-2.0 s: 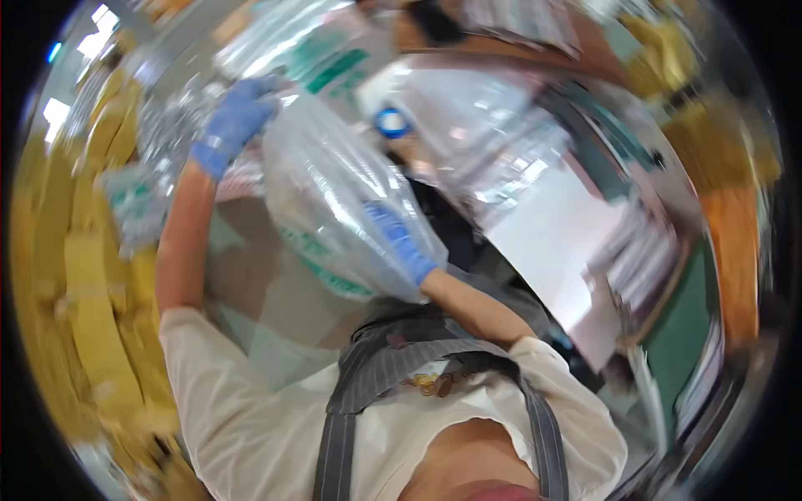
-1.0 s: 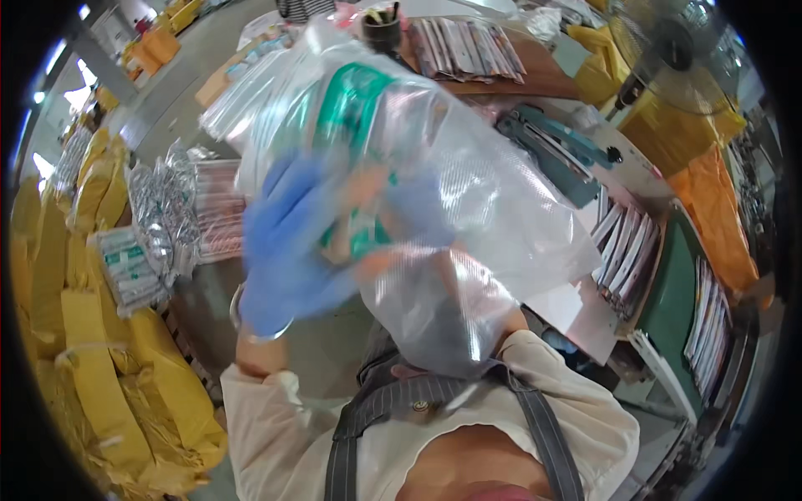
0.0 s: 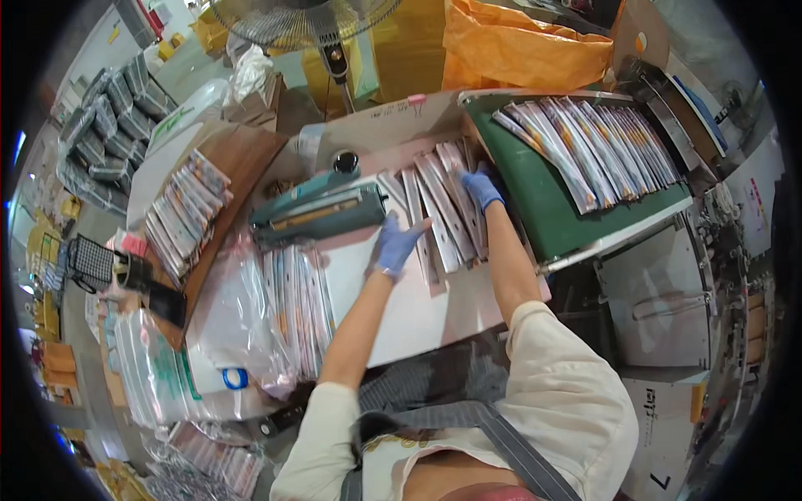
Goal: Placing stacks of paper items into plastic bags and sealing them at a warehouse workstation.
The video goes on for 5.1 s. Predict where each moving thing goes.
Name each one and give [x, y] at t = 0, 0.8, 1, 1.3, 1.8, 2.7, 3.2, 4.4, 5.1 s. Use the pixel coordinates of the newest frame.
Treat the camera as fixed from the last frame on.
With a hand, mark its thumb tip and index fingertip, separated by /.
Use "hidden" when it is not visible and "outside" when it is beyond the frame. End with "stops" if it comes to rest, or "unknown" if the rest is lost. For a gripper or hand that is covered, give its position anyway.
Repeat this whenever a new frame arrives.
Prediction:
bundle of long paper packets: [441, 210] [349, 284] [333, 301] [369, 394] [360, 402] [354, 414] [382, 397] [324, 345] [386, 301]
small clear plastic bag: hidden hidden hidden hidden [237, 322] [269, 317] [292, 314] [338, 316] [388, 283]
left hand: [429, 223]/[396, 207] [387, 327]/[333, 226] [382, 315]/[363, 251] [351, 348]/[368, 338] [282, 346]/[281, 347] [293, 348]/[289, 345] [296, 365]/[296, 354] [261, 286]/[251, 274] [387, 265]/[367, 245]
right hand: [452, 166]/[481, 162] [386, 323]/[386, 213] [355, 312]/[350, 258] [362, 325]/[351, 330] [335, 335]/[335, 342] [306, 356]/[311, 361] [336, 338]/[334, 341] [412, 314]/[409, 309] [349, 150]/[356, 149]

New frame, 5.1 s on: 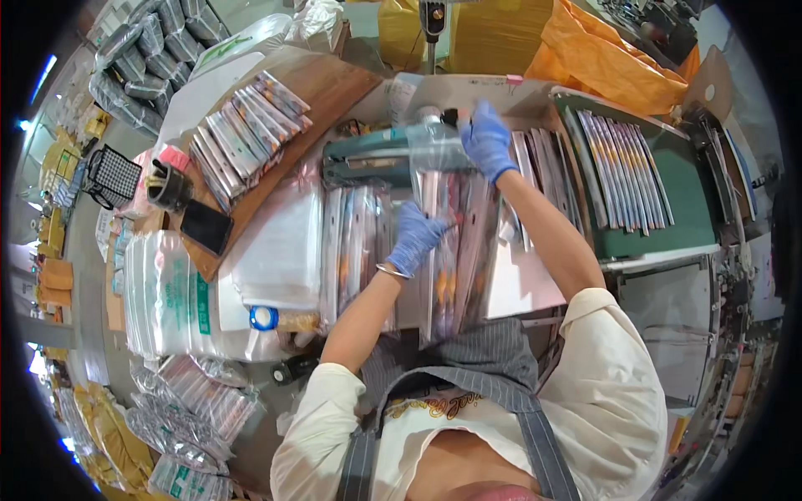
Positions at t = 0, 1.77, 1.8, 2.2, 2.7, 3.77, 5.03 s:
large clear plastic bag with green print: hidden [286, 443] [286, 444] [285, 450] [290, 435] [309, 428] [278, 411]
bundle of long paper packets: [451, 257] [427, 237] stops
small clear plastic bag: [451, 240] [427, 233] stops
left hand: [460, 222]/[441, 201] [284, 451]/[295, 438] [284, 454]/[295, 442] [306, 441]/[301, 442] [333, 436]/[331, 426] [357, 452]/[354, 449] [414, 327]/[413, 298]
right hand: [452, 109]/[457, 110] [318, 428]/[328, 419] [317, 430]/[327, 420] [334, 428]/[330, 428] [359, 432]/[354, 431] [341, 409]/[343, 404] [559, 170]/[580, 164]

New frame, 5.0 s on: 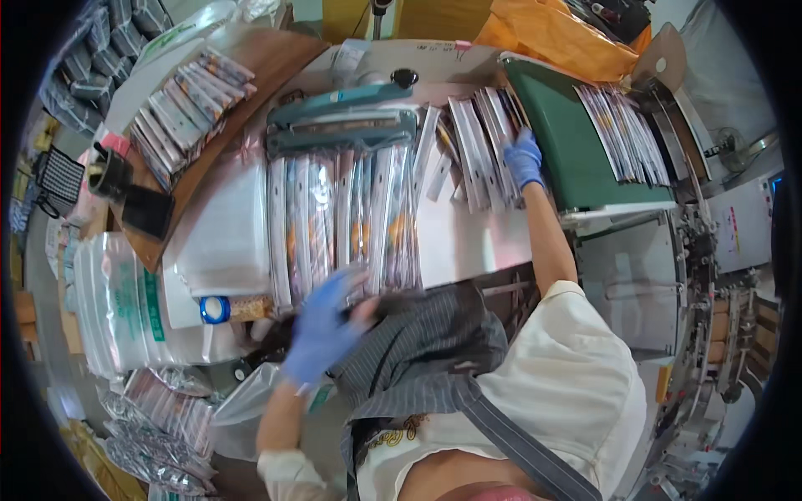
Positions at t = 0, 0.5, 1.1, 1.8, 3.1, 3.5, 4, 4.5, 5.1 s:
bundle of long paper packets: [479, 148] [442, 148] [480, 141] [415, 307] [365, 325] [368, 315] [375, 313] [385, 342] [452, 318]
small clear plastic bag: hidden hidden hidden [205, 249] [214, 237] [220, 224] [232, 229] [264, 252] [464, 273]
left hand: [372, 304]/[366, 273] [458, 118]/[406, 118] [499, 185]/[472, 108] [383, 265]/[375, 246] [282, 278]/[281, 275] [278, 251]/[274, 254] [246, 261]/[237, 257] [305, 330]/[298, 299] [421, 344]/[458, 326]
right hand: [502, 134]/[524, 127] [466, 111]/[466, 126] [498, 186]/[514, 112] [394, 233]/[369, 238] [290, 271]/[291, 278] [289, 251]/[287, 258] [306, 248]/[305, 259] [290, 281]/[280, 275] [480, 324]/[458, 332]

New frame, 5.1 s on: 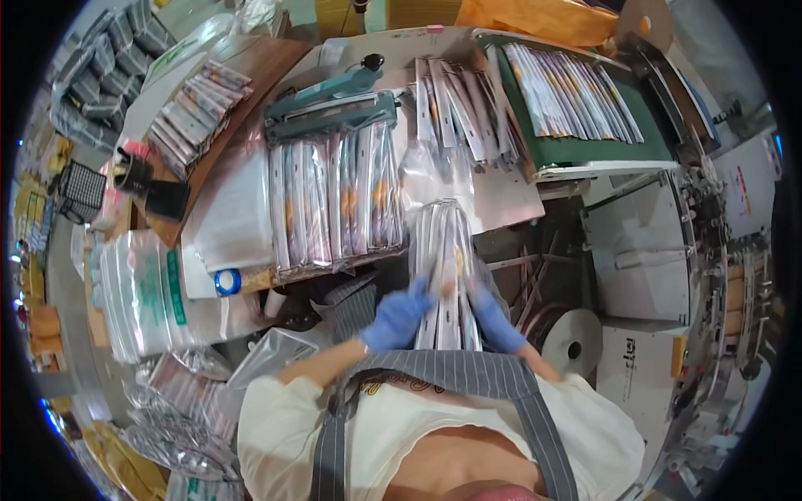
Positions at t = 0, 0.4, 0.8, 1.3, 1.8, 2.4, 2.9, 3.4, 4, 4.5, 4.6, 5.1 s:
large clear plastic bag with green print: [276, 358] [276, 358] [276, 358] [276, 358] [276, 358] [276, 358] [298, 397] [279, 404] [288, 385] [248, 355] stops
bundle of long paper packets: [368, 190] [368, 190] [368, 190] hidden hidden [399, 250] [207, 360] [257, 392] [305, 384] hidden hidden hidden
bundle of long paper packets: [445, 276] [467, 153] [470, 151] [378, 185] [345, 185] [395, 242] [197, 345] [255, 381] [303, 378] hidden hidden hidden
bundle of long paper packets: [461, 110] [461, 110] [461, 110] [461, 110] [461, 110] [461, 110] [461, 110] [461, 110] [461, 110] [454, 114] [454, 117] [438, 164]
small clear plastic bag: [368, 188] [368, 188] [368, 188] hidden hidden [397, 244] [206, 361] [257, 393] [304, 384] hidden hidden hidden
small clear plastic bag: [441, 223] [472, 151] [474, 138] [372, 165] [339, 172] [379, 234] [191, 361] [242, 390] [295, 382] hidden hidden hidden
teal heat sealer: [331, 106] [331, 106] [331, 106] [311, 105] [325, 113] stops
left hand: [412, 297]/[445, 279] [384, 93]/[385, 75] [468, 143]/[457, 105] [359, 139]/[368, 139] [327, 157]/[320, 153] [396, 251]/[362, 238] [240, 378]/[231, 365] [236, 402]/[243, 389] [254, 422]/[223, 397] [374, 230]/[352, 198] [418, 167]/[389, 148] [449, 156]/[444, 150]
right hand: [467, 279]/[450, 288] [547, 150]/[551, 137] [486, 135]/[490, 105] [338, 41]/[345, 35] [383, 79]/[380, 77] [426, 253]/[424, 227] [258, 369]/[228, 317] [269, 369]/[263, 368] [325, 373]/[312, 357] [459, 106]/[482, 100] [476, 98]/[505, 94] [459, 144]/[446, 153]

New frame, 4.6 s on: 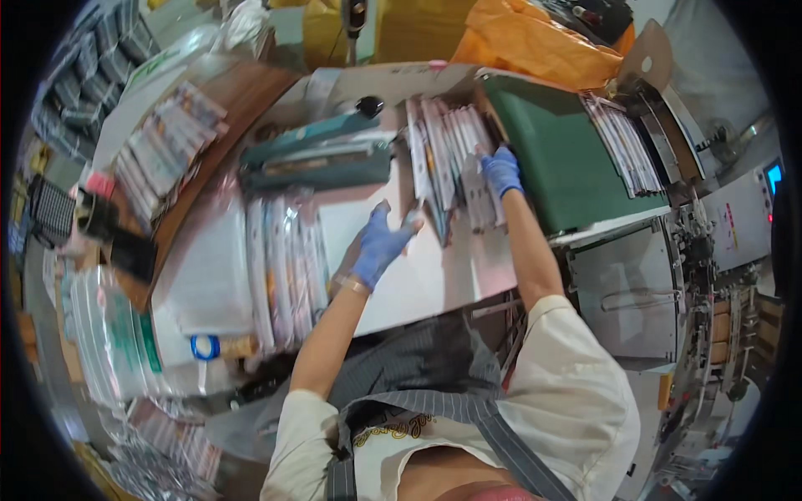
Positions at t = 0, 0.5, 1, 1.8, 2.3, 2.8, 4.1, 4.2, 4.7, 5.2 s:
bundle of long paper packets: [451, 163] [434, 218] [447, 232] [444, 235] [413, 341] [390, 356] [386, 357] [391, 358] [375, 373] [413, 347]
small clear plastic bag: [203, 263] [203, 263] [203, 263] [203, 263] [203, 263] [203, 263] [246, 278] [262, 283] [274, 284] [403, 327]
left hand: [417, 225]/[384, 200] [451, 212]/[442, 202] [436, 312]/[418, 232] [442, 297]/[383, 178] [392, 323]/[420, 294] [381, 331]/[295, 290] [263, 330]/[263, 327] [279, 316]/[270, 311] [294, 340]/[294, 316] [405, 406]/[430, 395]
right hand: [477, 144]/[506, 140] [460, 198]/[445, 205] [454, 317]/[457, 249] [457, 289]/[458, 182] [395, 292]/[373, 249] [333, 298]/[327, 306] [331, 303]/[328, 309] [348, 300]/[347, 307] [309, 329]/[293, 324] [447, 365]/[433, 365]

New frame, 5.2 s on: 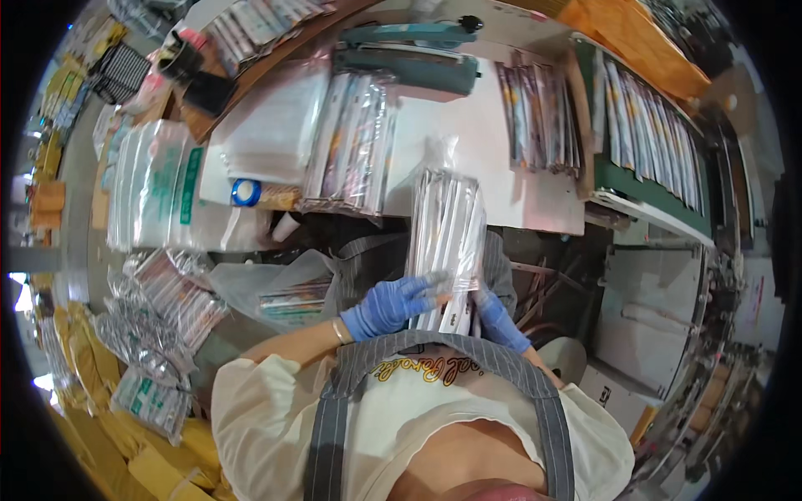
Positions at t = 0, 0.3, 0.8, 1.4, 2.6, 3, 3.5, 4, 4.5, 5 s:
large clear plastic bag with green print: [276, 292] [276, 292] [276, 292] [276, 292] [276, 292] [284, 325] [278, 311] [265, 310] [269, 329] [256, 297]
bundle of long paper packets: [447, 248] [453, 102] [452, 111] [424, 140] [382, 219] [181, 272] [233, 286] [264, 309] [273, 326] [271, 290]
bagged bundle of paper packets: [351, 144] [351, 144] [351, 144] [351, 144] [349, 247] [173, 301] [218, 309] [251, 322] [261, 336] hidden
small clear plastic bag: [447, 215] [452, 119] [451, 111] [428, 124] [367, 207] [180, 267] [225, 286] [256, 308] [269, 327] hidden
teal heat sealer: [405, 58] [405, 58] [405, 58] [391, 42] [405, 63] stops
left hand: [420, 296]/[449, 290] [425, 93]/[437, 74] [453, 81]/[443, 75] [435, 79]/[439, 71] [382, 259]/[359, 228] [209, 290]/[217, 278] [202, 309]/[207, 300] [233, 338]/[217, 311] [231, 348]/[220, 322] [198, 316]/[191, 305]
right hand: [473, 275]/[459, 275] [501, 145]/[502, 138] [502, 64]/[518, 50] outside [414, 260]/[421, 207] [242, 308]/[229, 252] [275, 287]/[258, 257] [298, 318]/[278, 286] [317, 327]/[317, 312] [315, 255]/[308, 237]

